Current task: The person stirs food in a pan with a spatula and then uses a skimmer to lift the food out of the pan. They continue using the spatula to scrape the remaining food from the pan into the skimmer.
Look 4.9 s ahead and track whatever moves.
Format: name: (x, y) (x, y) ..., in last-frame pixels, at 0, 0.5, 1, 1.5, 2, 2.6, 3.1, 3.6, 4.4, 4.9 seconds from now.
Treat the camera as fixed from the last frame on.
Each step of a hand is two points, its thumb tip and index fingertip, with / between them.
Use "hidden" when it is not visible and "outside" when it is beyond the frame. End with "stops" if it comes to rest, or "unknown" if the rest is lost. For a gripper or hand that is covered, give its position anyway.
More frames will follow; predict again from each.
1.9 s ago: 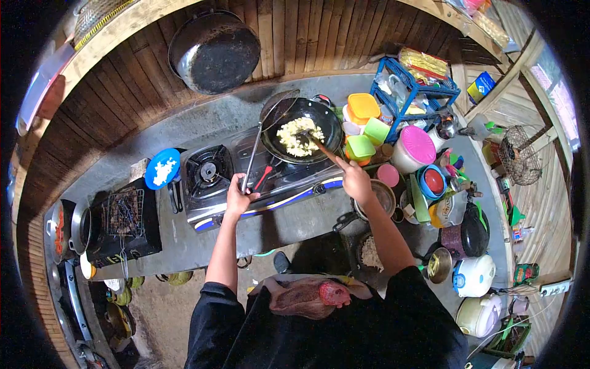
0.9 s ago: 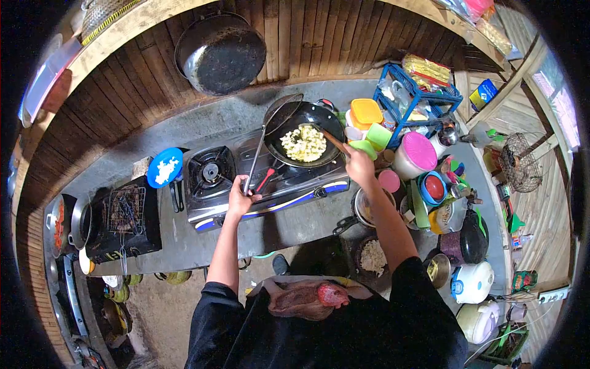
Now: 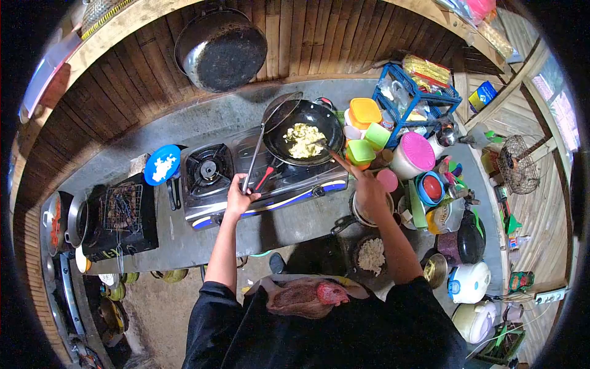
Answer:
wooden-handled metal spatula: (342, 161) (335, 160) (357, 167) (345, 149) (336, 165) (350, 148) (344, 142) (333, 151) (329, 156) (350, 144)
right hand: (362, 184)/(354, 167) (355, 181)/(348, 164) (382, 184)/(372, 169) (361, 169)/(356, 154) (358, 182)/(348, 167) (356, 160)/(357, 154) (352, 156)/(355, 150) (348, 161)/(348, 153) (346, 172)/(345, 162) (359, 164)/(362, 152)

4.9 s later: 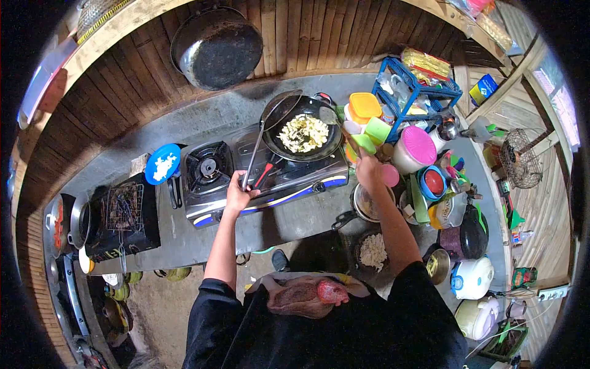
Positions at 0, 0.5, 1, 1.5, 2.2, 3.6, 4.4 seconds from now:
wooden-handled metal spatula: (349, 138) (343, 138) (325, 149) (342, 143) (345, 139) (335, 149) (341, 146)
pale chopped fried food: (303, 134) (297, 138) (298, 138) (305, 137) (300, 138) (300, 138) (299, 145)
right hand: (359, 159)/(361, 147) (351, 152)/(352, 145) (343, 157)/(342, 154) (353, 156)/(353, 147) (356, 152)/(358, 146) (350, 162)/(352, 153) (357, 157)/(358, 151)

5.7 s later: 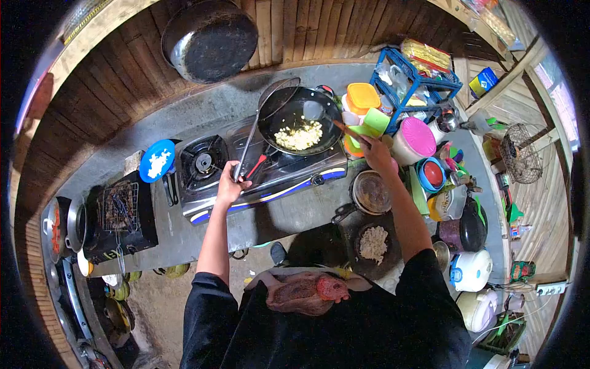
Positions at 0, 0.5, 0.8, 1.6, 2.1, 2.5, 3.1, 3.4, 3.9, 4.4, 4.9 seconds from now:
wooden-handled metal spatula: (348, 130) (333, 147) (345, 145) (324, 137) (344, 147) (336, 145) stops
right hand: (362, 144)/(361, 136) (351, 155)/(350, 151) (368, 159)/(361, 148) (343, 151)/(335, 139) (373, 163)/(361, 148) (358, 162)/(351, 149) (350, 170)/(351, 152) (351, 174)/(351, 159) (323, 191)/(324, 185) (317, 187)/(320, 182) (319, 182)/(321, 180)

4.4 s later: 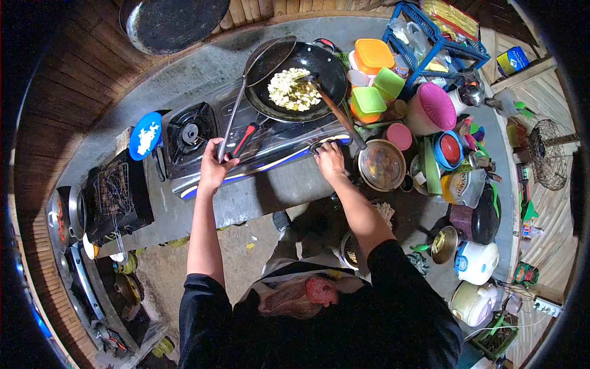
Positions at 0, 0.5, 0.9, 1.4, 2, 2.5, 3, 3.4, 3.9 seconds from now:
wooden-handled metal spatula: (336, 112) (336, 112) (336, 112) (335, 90) (342, 82) (324, 109) (325, 118) (341, 110) (343, 74)
wire mesh skimmer: (256, 72) (256, 72) (254, 72) (253, 71) (251, 71) (251, 72) (253, 74) (255, 69) (259, 57)
right hand: (316, 157)/(320, 152) (318, 151)/(321, 149) (341, 135)/(341, 113) (356, 116)/(353, 99) (356, 102)/(358, 92) (340, 113)/(339, 109) (343, 121)/(342, 127) (360, 124)/(359, 126) (363, 98)/(363, 94)

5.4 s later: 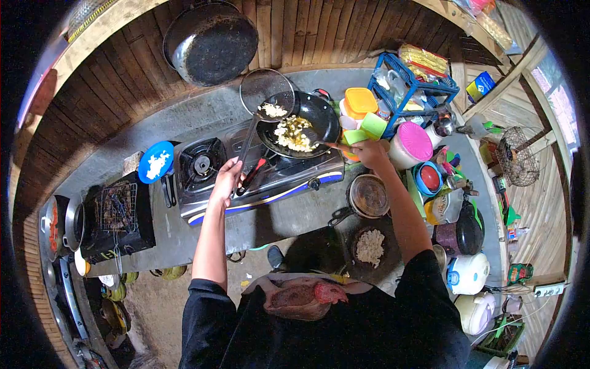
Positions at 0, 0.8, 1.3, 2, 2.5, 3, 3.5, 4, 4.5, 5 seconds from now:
wooden-handled metal spatula: (339, 147) (346, 132) (336, 120) (345, 129) (324, 141) (328, 154) (347, 132) (330, 120) (351, 121) (343, 139)
wire mesh skimmer: (263, 106) (266, 106) (282, 110) (267, 106) (268, 105) (268, 109) (267, 109) (277, 110) (268, 110) (268, 109)
pale chopped fried food: (295, 134) (299, 128) (299, 136) (297, 132) (295, 134) (297, 134) (298, 132) (289, 112) (280, 113) (280, 112)
right hand: (355, 148)/(355, 145) (368, 140)/(366, 136) (355, 145)/(353, 130) (355, 148)/(356, 137) (333, 148)/(333, 141) (353, 160)/(349, 159) (375, 139)/(373, 137) (350, 147)/(348, 132) (368, 140)/(366, 127) (358, 140)/(361, 139)

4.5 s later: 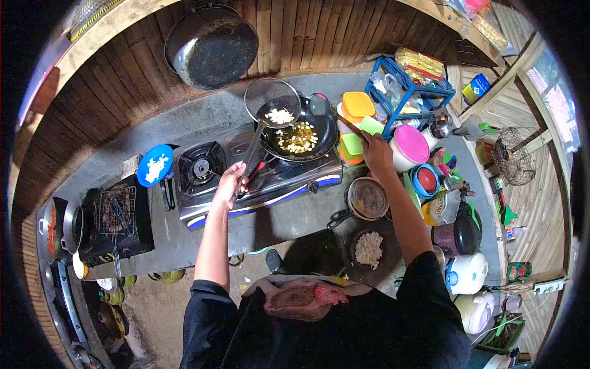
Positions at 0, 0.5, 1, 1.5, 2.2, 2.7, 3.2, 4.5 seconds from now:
wooden-handled metal spatula: (348, 125) (341, 142) (320, 155) (343, 134) (331, 119) (353, 121) (346, 137) (334, 114)
right hand: (365, 143)/(364, 130) (356, 143)/(359, 142) (338, 158)/(336, 157) (372, 143)/(367, 140) (354, 140)/(351, 126) (370, 130)/(368, 123) (363, 141)/(363, 138) (355, 135)/(353, 125)

